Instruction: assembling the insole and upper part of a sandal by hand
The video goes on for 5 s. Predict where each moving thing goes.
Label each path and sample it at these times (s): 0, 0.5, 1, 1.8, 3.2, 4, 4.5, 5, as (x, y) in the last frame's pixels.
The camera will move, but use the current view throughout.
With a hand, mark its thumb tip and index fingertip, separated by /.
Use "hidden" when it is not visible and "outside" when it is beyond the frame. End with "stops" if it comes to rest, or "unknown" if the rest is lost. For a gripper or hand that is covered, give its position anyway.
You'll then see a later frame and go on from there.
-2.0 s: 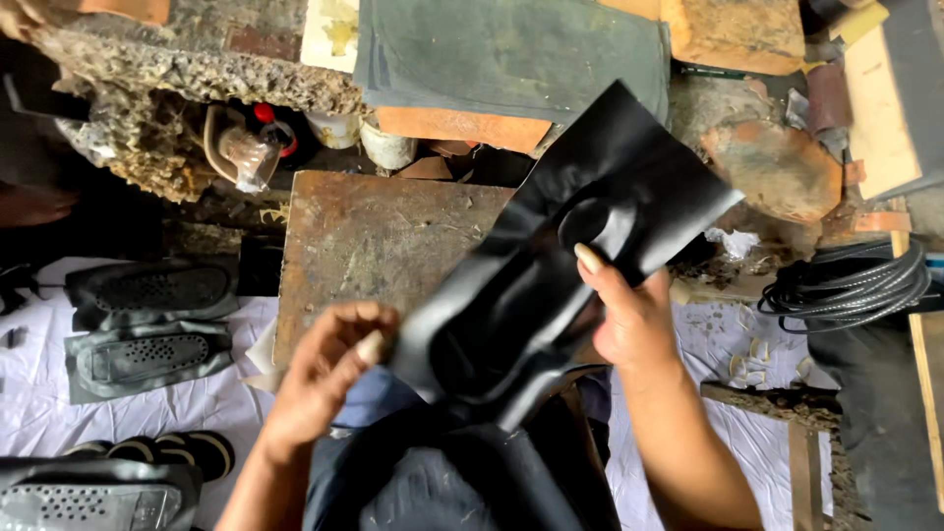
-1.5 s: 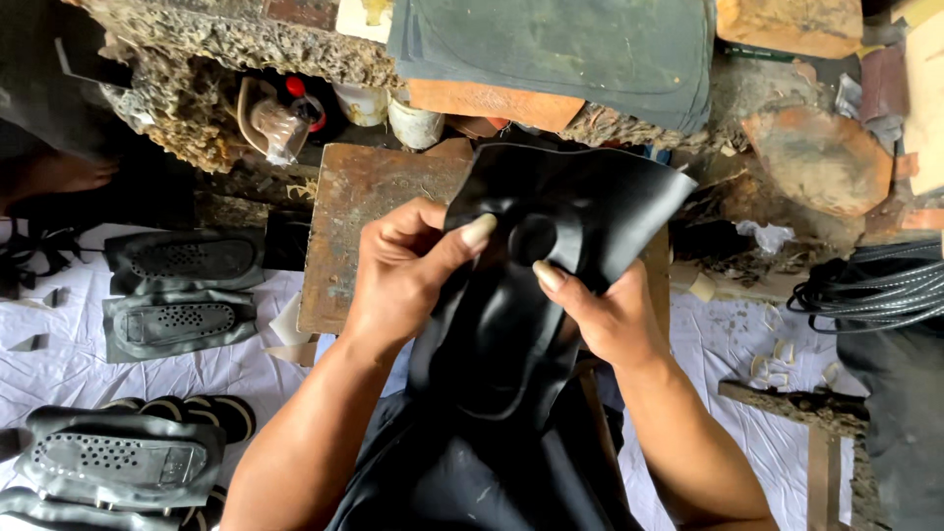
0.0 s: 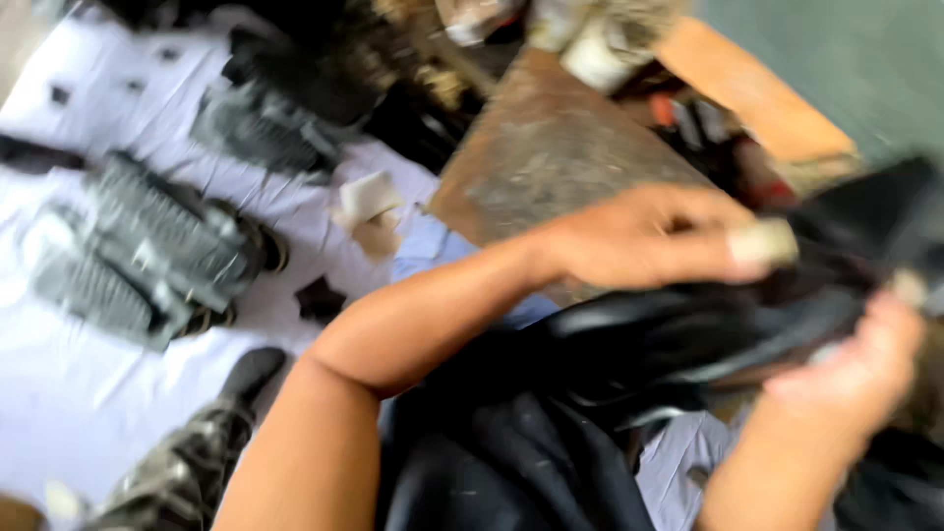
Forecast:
black leather sheet molded over an insole: (752, 317) (583, 259) (476, 223) (386, 149) hidden hidden (448, 114) (448, 114)
flat leather sheet, black with grey backing: (841, 66) (841, 66) (841, 66) (841, 66) (841, 66) (841, 66) (841, 66) (861, 79)
left hand: (743, 256)/(717, 251) (543, 225)/(610, 236) (286, 217)/(312, 193) (404, 141)/(364, 161) (513, 202)/(487, 118) (615, 204)/(658, 185) outside (729, 0)/(706, 29)

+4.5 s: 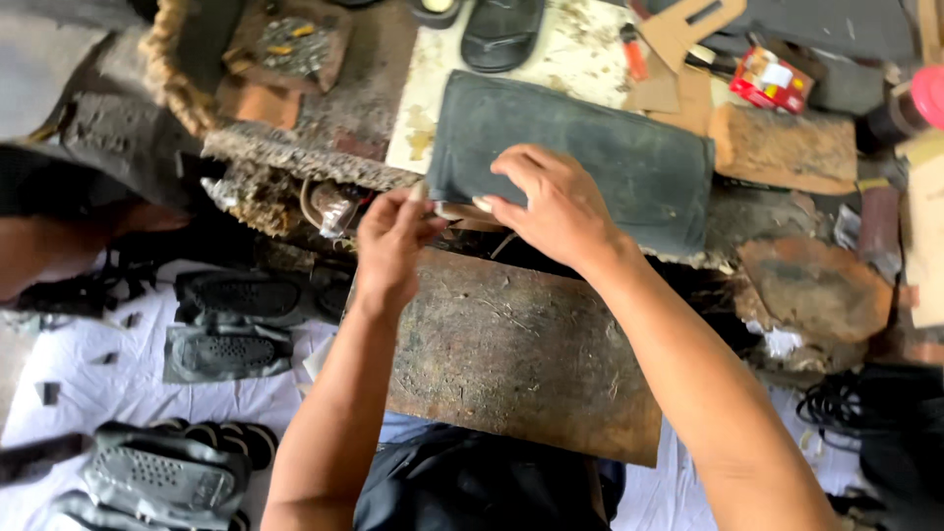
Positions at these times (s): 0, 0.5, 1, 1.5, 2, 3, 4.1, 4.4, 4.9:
flat leather sheet, black with grey backing: (583, 159) (583, 166) (640, 95) (600, 200) (554, 321) (528, 364) (531, 356) stops
left hand: (415, 194)/(415, 195) (441, 190)/(445, 202) (434, 182)/(433, 197) (397, 205)/(406, 211) (546, 376)/(558, 328) (395, 323)/(459, 293) (539, 399)/(542, 371) (534, 401)/(535, 371) (549, 402)/(547, 374)
right hand: (488, 204)/(496, 172) (462, 205)/(470, 168) (670, 92)/(654, 85) unknown

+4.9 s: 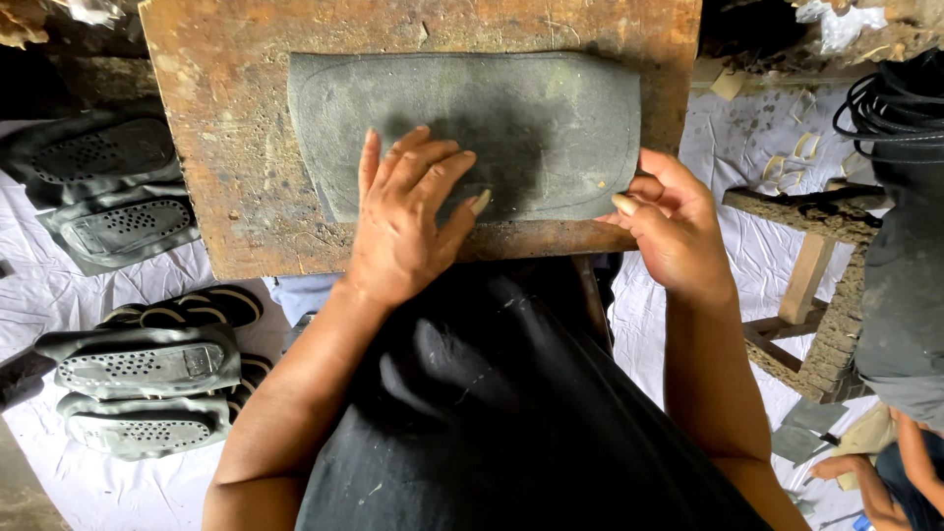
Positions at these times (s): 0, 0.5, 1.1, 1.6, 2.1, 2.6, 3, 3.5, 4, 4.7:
flat leather sheet, black with grey backing: (466, 136) (462, 128) (443, 127) (420, 129) (402, 132) (405, 133) (410, 133) (404, 132) (399, 132) (415, 140)
left hand: (485, 203)/(475, 162) (549, 233)/(546, 195) (517, 223)/(522, 197) (493, 226)/(499, 204) (477, 227)/(482, 211) (465, 235)/(483, 224) (468, 230)/(485, 220) (466, 231)/(478, 218) (461, 231)/(470, 217) (377, 200)/(394, 185)
right hand: (617, 200)/(621, 149) (576, 231)/(587, 172) (547, 228)/(556, 178) (535, 228)/(550, 175) (521, 233)/(538, 188) (511, 238)/(525, 198) (518, 227)/(529, 197) (515, 231)/(527, 199) (508, 238)/(519, 204) (534, 222)/(545, 194)

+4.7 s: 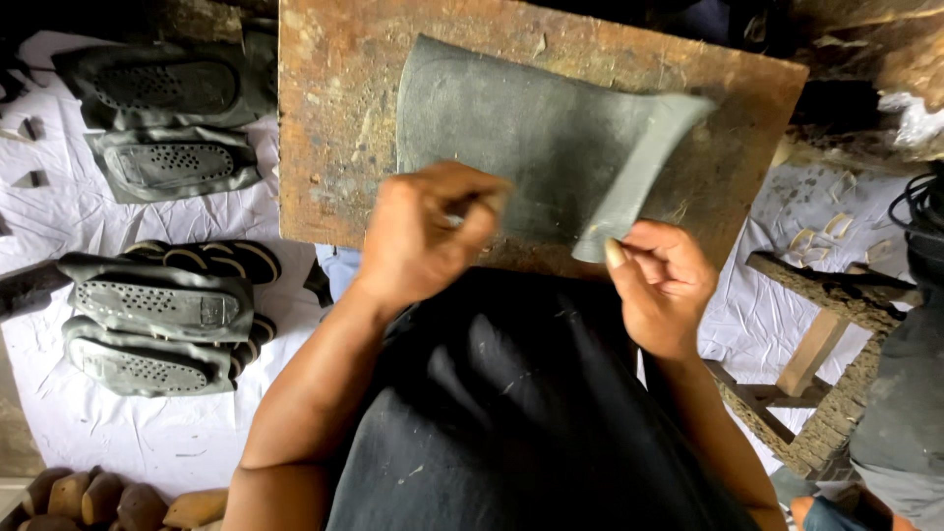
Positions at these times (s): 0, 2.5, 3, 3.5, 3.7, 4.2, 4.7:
black perforated insole with a cream heel pad: hidden hidden hidden (673, 168) (730, 240) outside outside

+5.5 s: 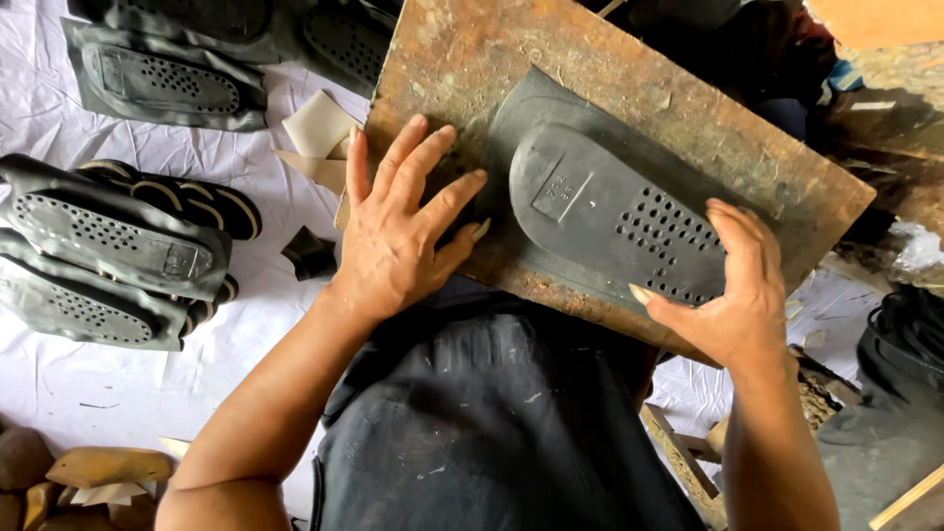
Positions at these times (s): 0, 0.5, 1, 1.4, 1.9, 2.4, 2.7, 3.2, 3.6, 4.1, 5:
black perforated insole with a cream heel pad: (627, 218) (618, 220) (617, 220) (615, 224) (617, 217) (608, 224) (604, 224) (609, 218) (636, 230) (634, 226) (617, 222)
left hand: (484, 217)/(482, 174) (488, 216)/(503, 175) stops
right hand: (640, 283)/(714, 215) (634, 290)/(709, 214) (636, 289)/(712, 213) (640, 291)/(713, 216) (638, 287)/(712, 211) (641, 291)/(710, 210) (640, 295)/(713, 216) (650, 300)/(723, 222) (786, 308)/(860, 264) (727, 321)/(777, 275) (731, 321)/(780, 272)

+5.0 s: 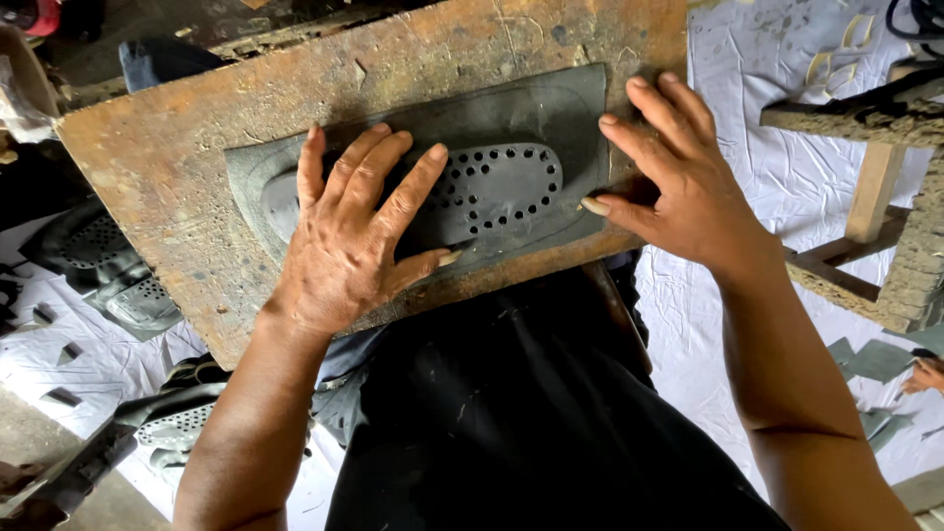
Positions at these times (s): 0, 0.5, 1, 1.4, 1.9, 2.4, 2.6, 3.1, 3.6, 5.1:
flat leather sheet, black with grey backing: (425, 177) (425, 177) (425, 177) (425, 177) (447, 169) (453, 216) (428, 219) (431, 205) (446, 181) (446, 181)
left hand: (458, 247)/(436, 152) (257, 252)/(115, 213) (170, 296)/(63, 273) (158, 307)/(69, 293) (83, 396)/(33, 342) (175, 388)/(219, 340) (215, 367)/(199, 333) (243, 310)/(138, 306) (228, 307)/(136, 294) (349, 318)/(258, 273)
right hand: (594, 206)/(605, 121) (629, 153)/(640, 93) (433, 276)/(392, 221) (427, 271)/(391, 242) (556, 318)/(503, 239) (541, 246)/(481, 212) (526, 224)/(468, 196) (308, 339)/(241, 290) (313, 278)/(268, 214) (678, 128)/(643, 94)

